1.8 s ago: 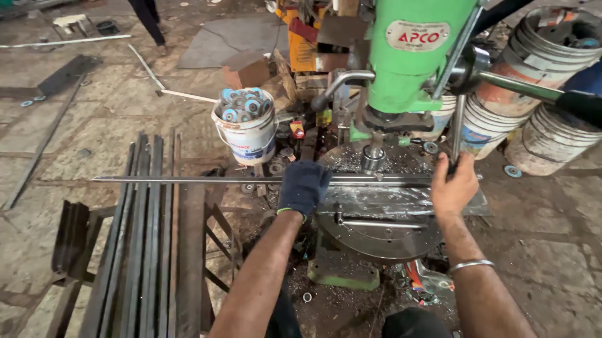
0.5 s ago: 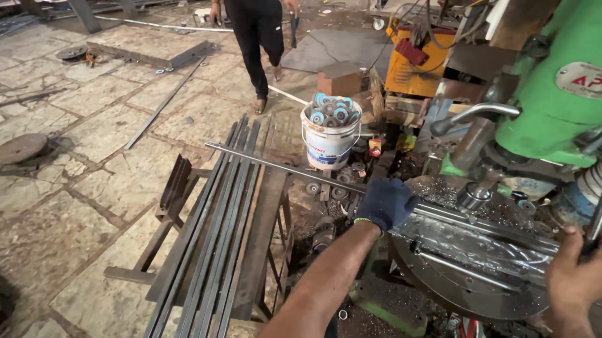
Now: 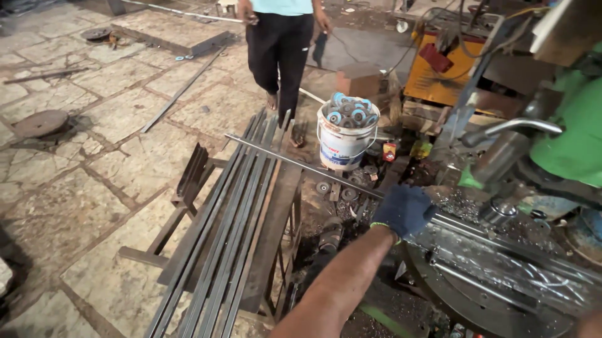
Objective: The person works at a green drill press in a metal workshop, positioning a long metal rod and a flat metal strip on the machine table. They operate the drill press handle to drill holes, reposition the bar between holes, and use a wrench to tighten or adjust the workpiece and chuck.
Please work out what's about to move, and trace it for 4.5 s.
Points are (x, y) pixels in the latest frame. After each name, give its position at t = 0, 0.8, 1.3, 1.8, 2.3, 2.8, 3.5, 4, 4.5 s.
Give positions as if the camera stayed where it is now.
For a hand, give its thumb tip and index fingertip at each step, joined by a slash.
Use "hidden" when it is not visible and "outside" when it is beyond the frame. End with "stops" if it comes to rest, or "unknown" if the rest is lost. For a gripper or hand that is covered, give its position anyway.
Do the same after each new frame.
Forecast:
long square metal rod: (367, 191) (363, 191) (380, 204) (380, 192) (377, 190) (376, 186) (368, 186) (370, 180) (371, 186)
small drill bit: hidden hidden (376, 162) (468, 244) (489, 238) (477, 223) (479, 213) (479, 208) (475, 210)
steel drill chuck: (498, 211) (498, 211) (498, 211) (498, 211) (498, 211) (498, 211) (498, 211) (503, 192) (497, 196)
left hand: (434, 210)/(422, 209) (432, 207)/(424, 202) (426, 200)/(421, 195) (436, 210)/(436, 204) (479, 236)/(476, 224) (473, 229)/(472, 221) (475, 217)/(468, 216) (474, 217)/(463, 216) (473, 218)/(463, 219)

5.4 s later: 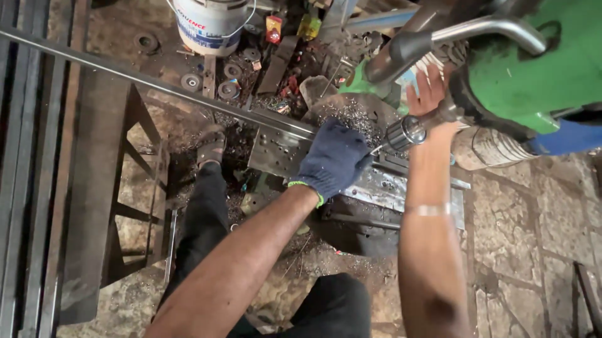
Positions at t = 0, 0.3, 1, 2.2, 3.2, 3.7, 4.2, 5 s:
long square metal rod: (245, 115) (240, 118) (242, 115) (239, 110) (247, 112) (256, 110) (256, 114) (262, 122)
small drill bit: (375, 150) (378, 145) (378, 147) (384, 151) (380, 141) (392, 145) (387, 141) (388, 147)
steel drill chuck: (404, 133) (407, 128) (409, 128) (429, 138) (409, 122) (420, 129) (432, 122) (416, 126)
left hand: (371, 163)/(360, 160) (370, 158)/(358, 159) (375, 158)/(365, 154) (369, 154)/(369, 137) (364, 157)/(358, 155) (370, 147)/(371, 144) (367, 150)/(363, 152) (364, 151)/(359, 150)
right hand: (463, 89)/(439, 69) (472, 165)/(435, 123) (462, 72)/(432, 57) (503, 143)/(477, 109) (489, 103)/(464, 80) (484, 108)/(442, 73) (462, 108)/(453, 105) (381, 147)/(385, 150)

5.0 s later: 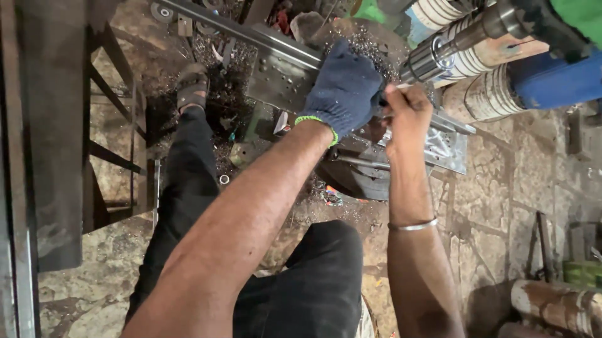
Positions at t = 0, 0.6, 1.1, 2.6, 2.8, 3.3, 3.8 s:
long square metal rod: (262, 39) (264, 23) (259, 34) (263, 23) (259, 18) stops
small drill bit: (400, 87) (448, 121) (405, 88) (405, 73) (412, 75) (410, 67) (412, 67)
left hand: (375, 89)/(369, 88) (383, 98)/(376, 99) (386, 82)/(388, 75) (380, 80)/(386, 76) (382, 82)/(385, 77) (397, 89)/(393, 50) (388, 88)/(388, 57)
right hand: (391, 87)/(395, 92) (436, 120)/(436, 118) (400, 88)/(401, 95) (410, 69)/(408, 73) (406, 76)/(406, 80) (400, 73)/(399, 74) (401, 72)/(401, 75)

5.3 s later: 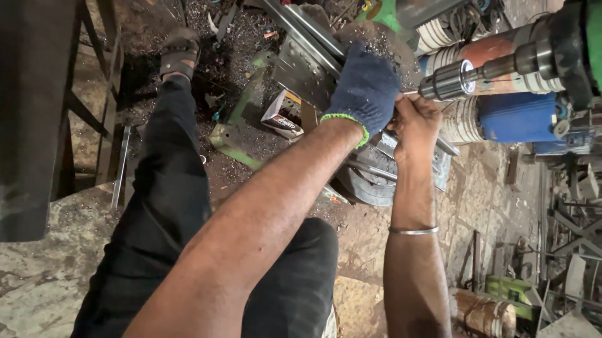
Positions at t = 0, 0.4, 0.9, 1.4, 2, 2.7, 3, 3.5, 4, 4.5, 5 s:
small drill bit: (407, 93) (411, 93) (410, 93) (411, 92) (412, 98) (416, 99) (418, 95) (419, 95) stops
steel drill chuck: (450, 82) (450, 82) (454, 81) (462, 75) (455, 80) stops
left hand: (392, 95)/(384, 91) (393, 92)/(387, 89) (388, 92)/(382, 94) (393, 96)/(389, 100) (412, 94)/(401, 96) (407, 99)/(401, 109) (412, 96)/(402, 104) (384, 98)/(383, 94) (397, 92)/(395, 96) (398, 96)/(399, 99) (403, 92)/(396, 94)
right hand: (398, 94)/(399, 94) (404, 94)/(408, 98) (534, 39)/(495, 26) (529, 132)/(499, 95) (430, 114)/(430, 104) (455, 112)/(460, 108) (417, 101)/(423, 105) (416, 101)/(427, 101) (412, 99)/(421, 93) (421, 98)/(429, 96) (420, 95)/(426, 93)

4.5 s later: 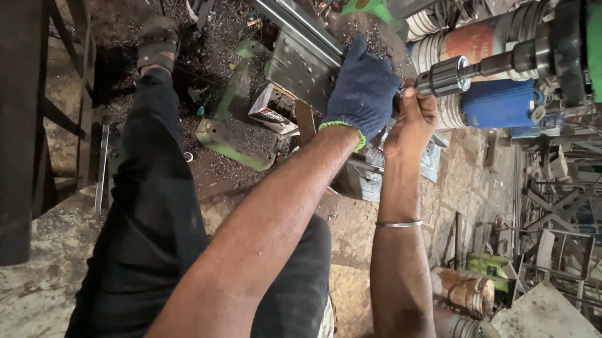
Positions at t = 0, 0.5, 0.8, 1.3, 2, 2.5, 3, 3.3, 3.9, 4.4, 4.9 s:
long square metal rod: (287, 23) (289, 25) (290, 31) (288, 26) (296, 11) (297, 14) (276, 23) (265, 23) (265, 22) (262, 28) (267, 18)
small drill bit: (408, 87) (410, 86) (409, 85) (406, 81) (409, 79) (401, 83) (401, 88) (390, 81) hidden hidden hidden
steel drill chuck: (445, 77) (445, 77) (445, 77) (445, 77) (436, 64) (426, 66) (433, 78) (424, 65) (418, 73) (414, 73) (426, 72)
left hand: (388, 90)/(388, 93) (392, 86)/(386, 88) (389, 89)/(383, 90) (384, 82)/(383, 88) (388, 82)/(389, 87) (383, 86)/(380, 95) (384, 89)/(382, 96) (382, 86)/(377, 92) (383, 95)/(375, 89) (383, 107)/(382, 84) (391, 92)/(381, 91)
right hand: (408, 90)/(416, 88) (407, 88)/(413, 86) (406, 90)/(409, 89) (464, 105)/(438, 83) (540, 17)/outside (534, 66)/(490, 42) (506, 50)/(457, 51) (474, 46)/(445, 47) (440, 40)/(411, 61) (464, 62)/(431, 50) (468, 35)/(430, 47)

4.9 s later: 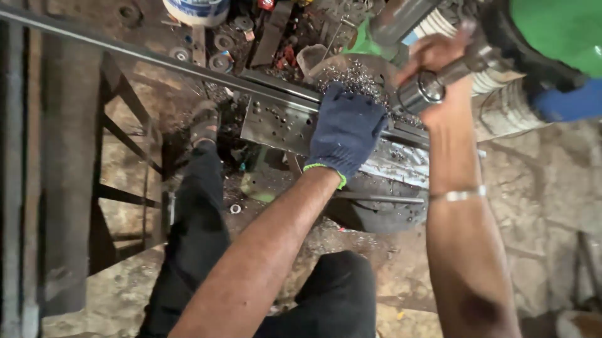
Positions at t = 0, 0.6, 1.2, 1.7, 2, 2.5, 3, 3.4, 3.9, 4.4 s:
long square metal rod: (249, 86) (280, 107) (274, 101) (289, 92) (284, 90) (280, 94) (282, 88) (256, 89) (252, 87) (272, 93)
small drill bit: hidden (402, 157) (388, 157) (398, 140) (394, 132) (397, 129) (398, 126) (386, 116) hidden hidden
steel drill chuck: (418, 93) (468, 165) (461, 166) (436, 142) (442, 131) (429, 124) (441, 125) (420, 104) (409, 102) (407, 107)
left hand: (387, 119)/(378, 119) (386, 164)/(386, 172) (375, 166)/(375, 180) (381, 146)/(384, 150) (376, 138)/(381, 141) (378, 137)/(380, 140) (381, 133)/(382, 136) (372, 125)/(374, 130) (377, 128)/(388, 106) (373, 128)/(395, 105)
right hand: (466, 36)/(424, 61) (594, 113)/(506, 126) (562, 150)/(498, 140) (550, 87)/(452, 116) (543, 98)/(467, 100) (520, 124)/(481, 100) (528, 80)/(461, 91) (491, 78)/(444, 66) (457, 62)/(424, 68) (444, 66)/(410, 78)

